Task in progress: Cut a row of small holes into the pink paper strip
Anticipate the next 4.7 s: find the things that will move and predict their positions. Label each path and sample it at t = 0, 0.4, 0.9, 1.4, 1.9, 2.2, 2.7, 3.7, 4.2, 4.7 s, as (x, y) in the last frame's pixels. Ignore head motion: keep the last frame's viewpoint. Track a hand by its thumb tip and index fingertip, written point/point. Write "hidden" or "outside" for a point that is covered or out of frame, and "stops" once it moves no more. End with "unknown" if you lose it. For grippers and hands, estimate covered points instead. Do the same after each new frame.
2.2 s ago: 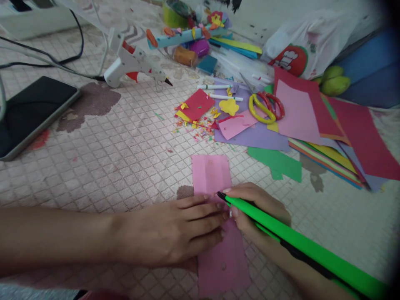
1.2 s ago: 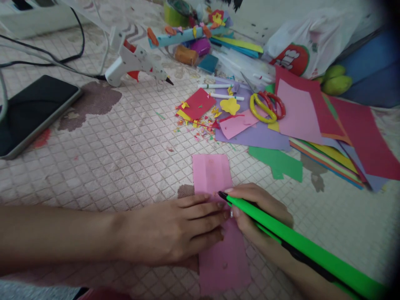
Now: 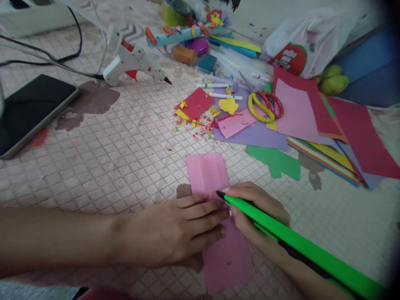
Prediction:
green utility knife: (298, 243) (305, 245) (299, 245) (297, 244) (308, 248) (303, 247) (300, 244) (298, 244) (307, 247) (302, 245)
left hand: (207, 264)/(224, 233) (209, 263)/(224, 235) (207, 259)/(221, 232) (208, 259)/(221, 232) (210, 263)/(224, 231) (209, 248)/(214, 231) (206, 237)/(213, 226) (206, 236)/(214, 225) (206, 242)/(218, 223) (208, 245)/(217, 227)
right hand: (234, 203)/(225, 196) (239, 204)/(232, 198) (237, 205)/(229, 199) (234, 205)/(226, 197) (243, 204)/(234, 198) (239, 204)/(230, 198) (236, 206)/(228, 198) (235, 204)/(226, 196) (244, 207)/(236, 199) (238, 203)/(228, 197)

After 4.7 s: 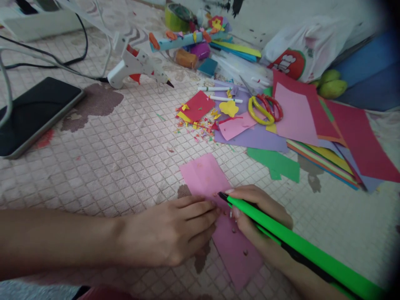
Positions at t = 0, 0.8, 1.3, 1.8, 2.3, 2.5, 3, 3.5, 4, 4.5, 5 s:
green utility knife: (300, 245) (300, 245) (297, 245) (309, 218) (318, 190) (311, 182) (299, 178) (325, 239) (307, 235) (301, 239) (300, 238)
left hand: (209, 246)/(217, 228) (208, 247)/(216, 229) (207, 246)/(216, 229) (207, 252)/(217, 227) (188, 193)/(202, 182) (187, 194)/(198, 186) (204, 203)/(207, 200) (205, 234)/(209, 229) (207, 247)/(209, 241) (207, 244)/(214, 235) (205, 240)/(209, 235)
right hand: (238, 204)/(229, 198) (238, 205)/(229, 198) (235, 204)/(227, 197) (251, 194)/(251, 184) (268, 169)/(267, 161) (264, 166)/(262, 159) (259, 165)/(255, 159) (253, 203)/(249, 196) (242, 200)/(234, 196) (237, 205)/(229, 197) (236, 205)/(229, 197)

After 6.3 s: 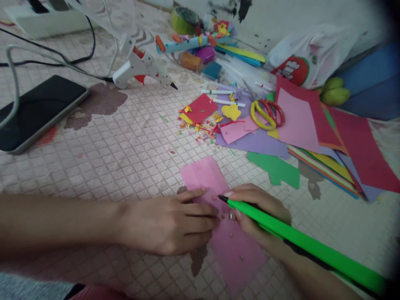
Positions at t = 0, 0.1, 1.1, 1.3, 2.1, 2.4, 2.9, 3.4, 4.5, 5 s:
pink paper strip: (223, 218) (222, 219) (223, 219) (221, 221) (221, 222) (220, 219) (215, 217) stops
green utility knife: (298, 240) (297, 238) (299, 231) (306, 232) (317, 233) (317, 233) (309, 230) (292, 236) (291, 239) (288, 240)
left hand: (201, 245)/(206, 239) (201, 244)/(206, 239) (201, 244)/(204, 240) (199, 242)/(203, 239) (194, 268)/(217, 247) (202, 228)/(213, 212) (207, 217)/(222, 175) (212, 214)/(223, 178) stops
right hand: (237, 205)/(229, 203) (237, 203)/(228, 201) (238, 201)/(230, 197) (244, 201)/(239, 197) (251, 201)/(247, 195) (250, 203)/(247, 197) (246, 200)/(242, 197) (236, 205)/(229, 198) (239, 207)/(230, 199) (236, 205)/(227, 197)

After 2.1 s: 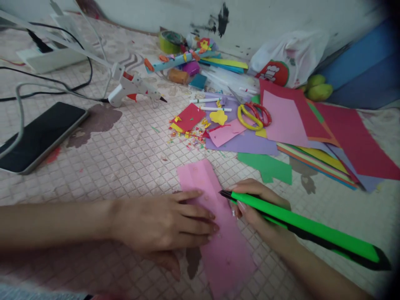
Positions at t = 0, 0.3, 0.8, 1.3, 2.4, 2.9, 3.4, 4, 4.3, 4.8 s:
pink paper strip: (214, 223) (210, 219) (208, 218) stops
green utility knife: (297, 223) (296, 223) (290, 221) (276, 229) (274, 232) (272, 233) (272, 233) (274, 231) (272, 231) (276, 230)
left hand: (189, 269)/(211, 248) (193, 228)/(205, 212) (201, 219)/(214, 177) (206, 215)/(215, 180) stops
right hand: (239, 199)/(233, 194) (239, 201)/(233, 195) (235, 199)/(229, 195) (227, 204)/(218, 198) stops

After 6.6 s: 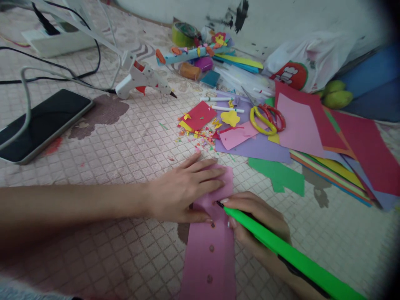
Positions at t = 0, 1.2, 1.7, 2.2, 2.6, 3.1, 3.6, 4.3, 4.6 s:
pink paper strip: (212, 227) (213, 228) (214, 228) (215, 229) (218, 230) (220, 220) (220, 220) (232, 215) (234, 212)
green utility knife: (294, 258) (303, 260) (299, 258) (315, 256) (334, 263) (327, 255) (331, 256) (318, 260) (323, 250)
left hand: (213, 222)/(229, 182) (213, 225)/(227, 183) (215, 228)/(226, 184) (199, 215)/(227, 186) (211, 229)/(222, 186) (209, 221)/(221, 184) (196, 211)/(221, 191) (211, 208)/(221, 196) (195, 221)/(215, 215)
right hand: (236, 214)/(225, 207) (240, 217)/(232, 210) (238, 216)/(228, 208) (248, 214)/(241, 207) (261, 218)/(259, 208) (267, 220)/(263, 212) (266, 218)/(263, 206) (246, 214)/(239, 204) (253, 208)/(248, 199)

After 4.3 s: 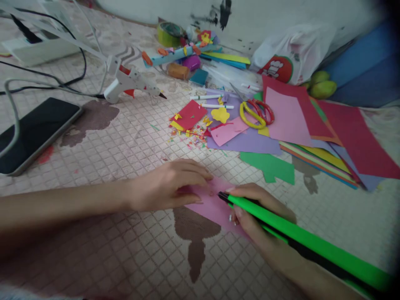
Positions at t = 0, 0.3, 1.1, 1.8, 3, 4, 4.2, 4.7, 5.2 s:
pink paper strip: (225, 208) (228, 204) (234, 201) (233, 200) (232, 204) stops
green utility knife: (300, 239) (304, 230) (295, 234) (292, 234) (294, 207) (285, 202) (283, 199) stops
left hand: (205, 202)/(213, 190) (191, 216)/(210, 209) (193, 244)/(219, 207) (193, 243)/(217, 206) (190, 231)/(215, 203) (190, 219)/(212, 204) stops
right hand: (238, 205)/(230, 196) (243, 199)/(238, 191) (236, 203)/(229, 194) (236, 203)/(227, 195) (239, 191)/(233, 187) (245, 212)/(228, 203) (242, 208)/(226, 203) (241, 210)/(224, 201) (239, 206)/(226, 199)

